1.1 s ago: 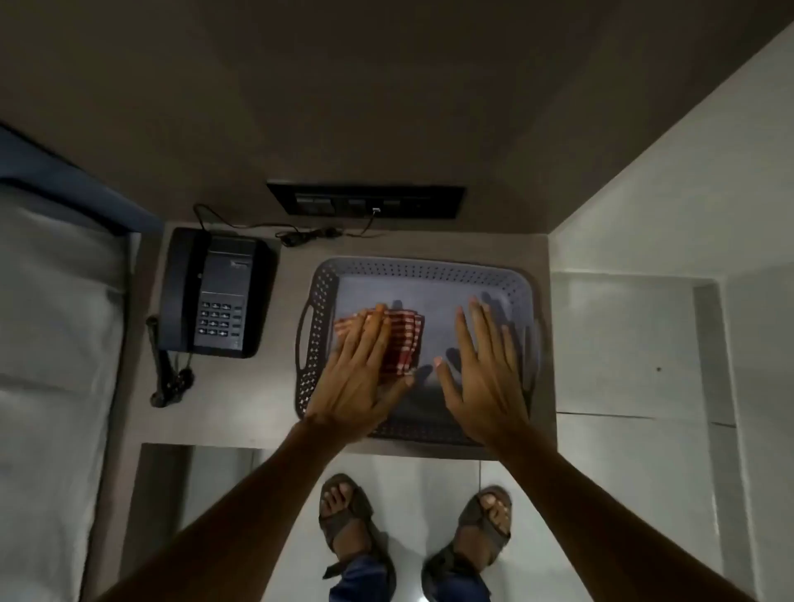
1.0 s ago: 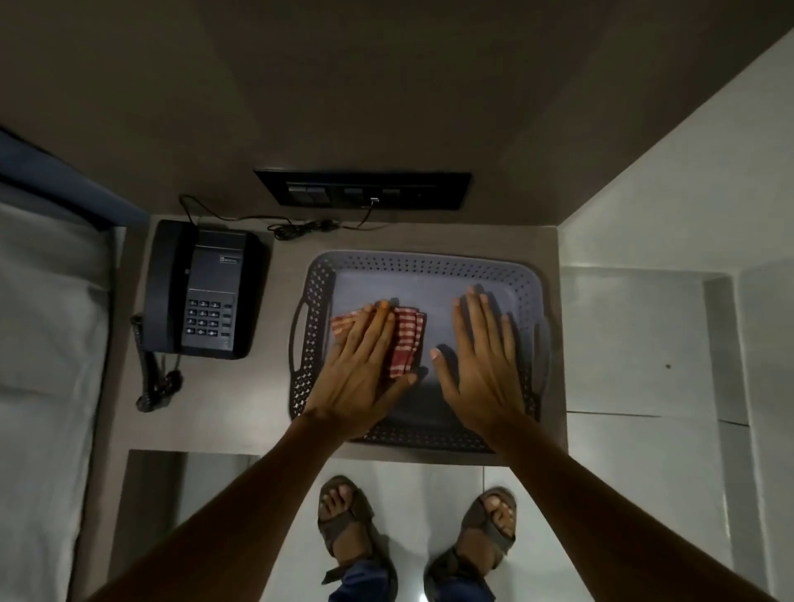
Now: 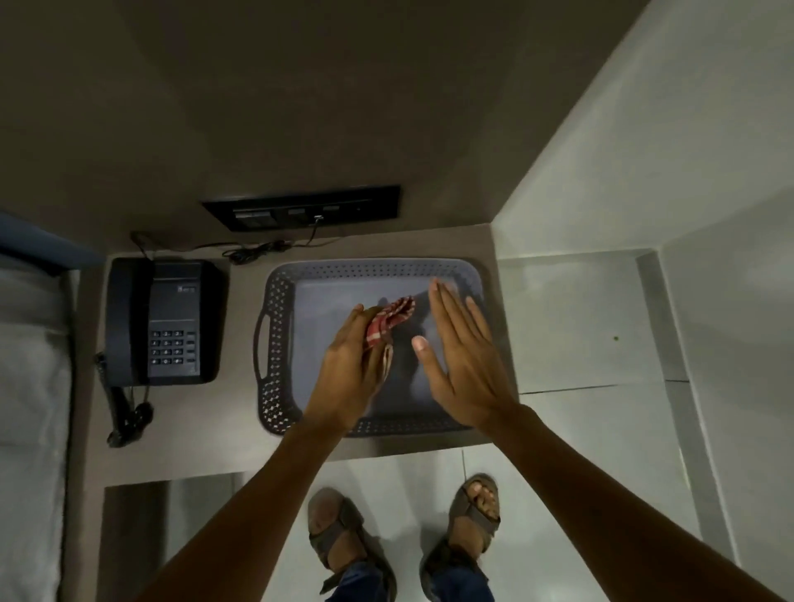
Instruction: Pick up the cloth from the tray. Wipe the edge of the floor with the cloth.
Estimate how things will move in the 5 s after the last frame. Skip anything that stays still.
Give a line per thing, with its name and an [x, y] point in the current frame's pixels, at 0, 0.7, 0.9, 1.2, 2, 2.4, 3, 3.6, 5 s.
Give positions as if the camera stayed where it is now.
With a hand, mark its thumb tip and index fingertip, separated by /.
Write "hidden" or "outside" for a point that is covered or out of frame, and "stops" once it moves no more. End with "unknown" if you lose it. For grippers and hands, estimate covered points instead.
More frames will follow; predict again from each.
red and white checked cloth: [387, 323] [740, 474] [784, 522] [732, 525] [678, 467] [679, 467] [686, 499] [679, 481] [678, 492]
left hand: [385, 338]/[379, 311] [729, 488]/[725, 448] [780, 537]/[765, 514] [729, 531]/[720, 515] [673, 489]/[681, 480] [681, 487]/[687, 477] [681, 516]/[690, 505] [693, 499]/[685, 465] [678, 510]/[688, 490]
right hand: [420, 333]/[440, 288] outside outside [766, 600]/[790, 571] [652, 526]/[686, 525] [654, 527]/[693, 535] [654, 533]/[695, 547] [654, 540]/[696, 554] [645, 552]/[703, 578]

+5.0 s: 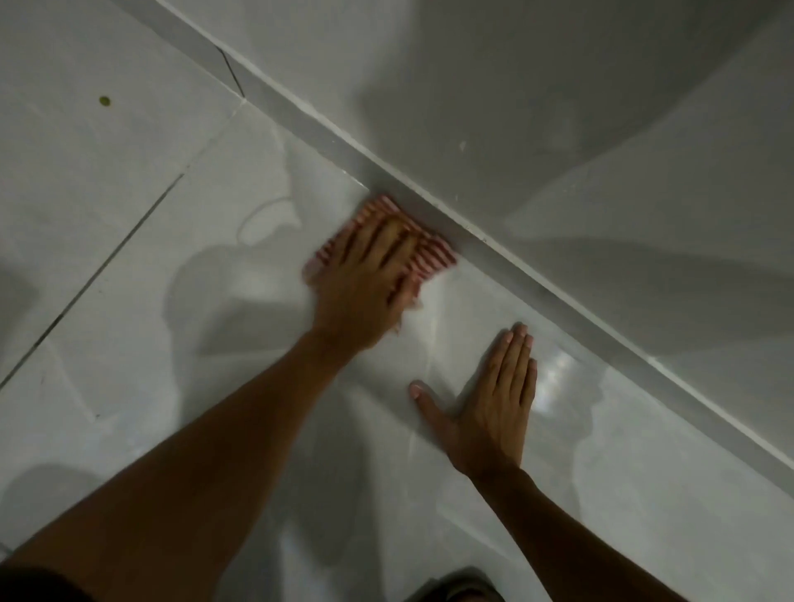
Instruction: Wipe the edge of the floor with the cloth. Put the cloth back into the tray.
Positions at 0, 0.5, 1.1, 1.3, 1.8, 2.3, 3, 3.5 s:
red and white checked cloth: [382, 248] [344, 221] [386, 332] [284, 351] hidden hidden hidden hidden
left hand: [410, 274]/[404, 230] [382, 222]/[348, 190] [391, 363]/[384, 302] [260, 358]/[275, 298] unknown
right hand: [415, 381]/[513, 329] [415, 382]/[511, 331] [401, 432]/[487, 337] [346, 438]/[455, 301] unknown

